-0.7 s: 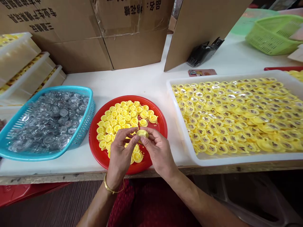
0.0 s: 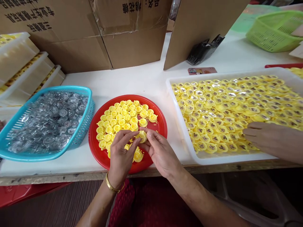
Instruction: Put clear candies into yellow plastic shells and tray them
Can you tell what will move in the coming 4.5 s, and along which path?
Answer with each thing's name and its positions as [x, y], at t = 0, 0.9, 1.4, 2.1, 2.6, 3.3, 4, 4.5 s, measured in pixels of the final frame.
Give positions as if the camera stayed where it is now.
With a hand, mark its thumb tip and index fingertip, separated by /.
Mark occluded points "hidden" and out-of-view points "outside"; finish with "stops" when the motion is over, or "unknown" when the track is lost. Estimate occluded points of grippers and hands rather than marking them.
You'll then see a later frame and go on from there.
yellow plastic shell: [142, 136] [147, 136] [149, 139] [154, 138] [156, 137] [157, 134] [160, 130] [160, 132]
clear round piece: [141, 136] [147, 149] stops
left hand: [139, 138]/[140, 132] [148, 130]/[147, 134] [146, 132]/[143, 138] [152, 132]/[156, 133] [150, 134]/[153, 138] [153, 131]/[152, 136] [153, 136]/[155, 140] [119, 184]/[118, 191]
right hand: [147, 131]/[142, 128] [150, 130]/[148, 129] [149, 131]/[148, 134] [153, 127]/[152, 133] [157, 121]/[152, 133] [158, 121]/[152, 130] [163, 115]/[156, 125] [163, 117]/[155, 126]

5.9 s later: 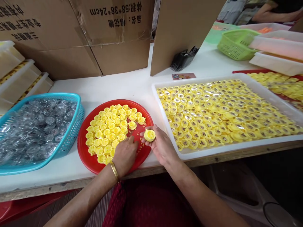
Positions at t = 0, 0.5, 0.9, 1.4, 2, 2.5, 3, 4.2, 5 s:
yellow plastic shell: [150, 135] [145, 135] [144, 133] [141, 134] [135, 132] [136, 130] [133, 130] stops
clear round piece: [134, 142] [133, 135] [136, 134] [138, 135] [133, 131] [135, 130] [128, 131] [133, 130] [133, 130]
left hand: [135, 148]/[136, 148] [135, 134]/[132, 133] [133, 138]/[139, 131] [133, 141]/[142, 139] [135, 133]/[132, 130] [133, 132]/[130, 132] [126, 133]/[124, 133] [132, 133]/[130, 135] [133, 133]/[131, 138]
right hand: [155, 122]/[147, 129] [148, 125]/[143, 127] [146, 123]/[142, 125] [142, 124]/[139, 126] [137, 125]/[136, 125] [139, 127]/[138, 122] [137, 127]/[136, 122] [138, 128]/[135, 124] [131, 131]/[133, 127]

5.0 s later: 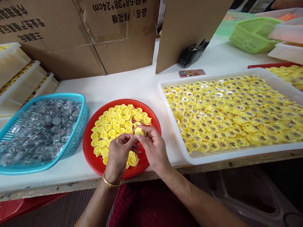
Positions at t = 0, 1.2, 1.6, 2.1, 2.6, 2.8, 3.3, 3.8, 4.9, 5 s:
yellow plastic shell: [139, 133] [140, 135] [138, 136] [139, 135] [140, 136] [140, 136] [139, 139] [138, 141] [142, 141] [142, 140]
clear round piece: [139, 132] [140, 133] [138, 136] [139, 134] [140, 134] [140, 135] [139, 138] [138, 140] [142, 141] [142, 140]
left hand: [140, 135]/[137, 140] [144, 138]/[139, 144] [136, 135]/[135, 142] [135, 136]/[134, 143] [136, 137]/[135, 136] [136, 138]/[134, 137] [137, 141]/[133, 141] [136, 144]/[132, 144] [140, 139]/[137, 138] [139, 138]/[137, 138]
right hand: [138, 134]/[140, 129] [141, 134]/[142, 131] [145, 131]/[138, 129] [138, 137]/[137, 129] [140, 140]/[138, 131] [139, 141]/[138, 132] [138, 142]/[136, 135] [137, 145]/[135, 138] [149, 133]/[142, 134] [150, 132]/[143, 134]

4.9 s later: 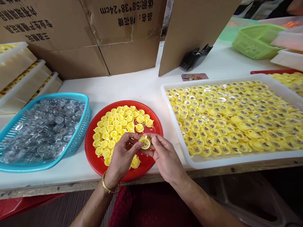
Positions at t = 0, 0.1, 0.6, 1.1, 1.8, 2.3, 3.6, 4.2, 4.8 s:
yellow plastic shell: [145, 143] [145, 142] [151, 139] [168, 149] hidden hidden hidden hidden hidden
clear round piece: [145, 143] [145, 142] [151, 139] [168, 149] hidden hidden hidden hidden hidden
yellow plastic shell: hidden hidden hidden hidden hidden hidden [161, 134] [156, 138] [145, 142]
left hand: [143, 141]/[140, 140] [143, 140]/[140, 140] [154, 143]/[149, 135] [163, 148]/[156, 134] [151, 149]/[147, 144] [131, 146]/[133, 143] [152, 142]/[158, 143] [142, 140]/[145, 142] [116, 126]/[120, 128]
right hand: [152, 135]/[145, 136] [154, 135]/[147, 136] [157, 134]/[155, 132] [178, 142]/[170, 138] [205, 108]/[205, 112] [209, 113]/[211, 109] [162, 136]/[165, 134] [159, 141]/[158, 136] [145, 146]/[149, 142]

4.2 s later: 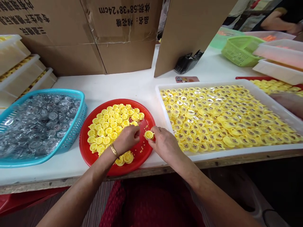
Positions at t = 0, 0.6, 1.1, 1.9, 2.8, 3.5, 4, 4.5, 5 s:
yellow plastic shell: [149, 135] [139, 138] [136, 141] [137, 137] [154, 137] [145, 140] [140, 136] [142, 137] [139, 136]
clear round piece: hidden hidden hidden [44, 124] hidden hidden [137, 136] stops
left hand: [136, 136]/[138, 138] [111, 122]/[114, 124] [67, 126]/[64, 125] [47, 123]/[44, 126] [136, 136]/[137, 140] [126, 167]/[125, 172] [136, 140]/[139, 139] [141, 142]/[143, 139] [139, 138]/[140, 131]
right hand: [151, 138]/[151, 133] [138, 142]/[142, 138] [132, 145]/[137, 138] [133, 139]/[135, 134] [151, 140]/[150, 133] [143, 142]/[143, 135] [139, 139]/[137, 133] [140, 139]/[136, 131] [140, 141]/[135, 128]

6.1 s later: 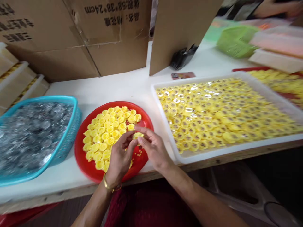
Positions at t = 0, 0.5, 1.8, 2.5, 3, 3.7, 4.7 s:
yellow plastic shell: [125, 163] [125, 163] [125, 163] [125, 163] [129, 150] [132, 156] [129, 146]
left hand: [135, 140]/[134, 134] [129, 140]/[129, 136] [107, 143]/[112, 141] [112, 154]/[115, 157] [83, 147]/[90, 147] [51, 148]/[51, 150] [115, 157]/[115, 157]
right hand: [136, 138]/[133, 129] [201, 112]/[203, 111] [129, 131]/[125, 124] [128, 153]/[116, 152] [130, 152]/[127, 147] [134, 158]/[130, 154] [124, 152]/[127, 140]

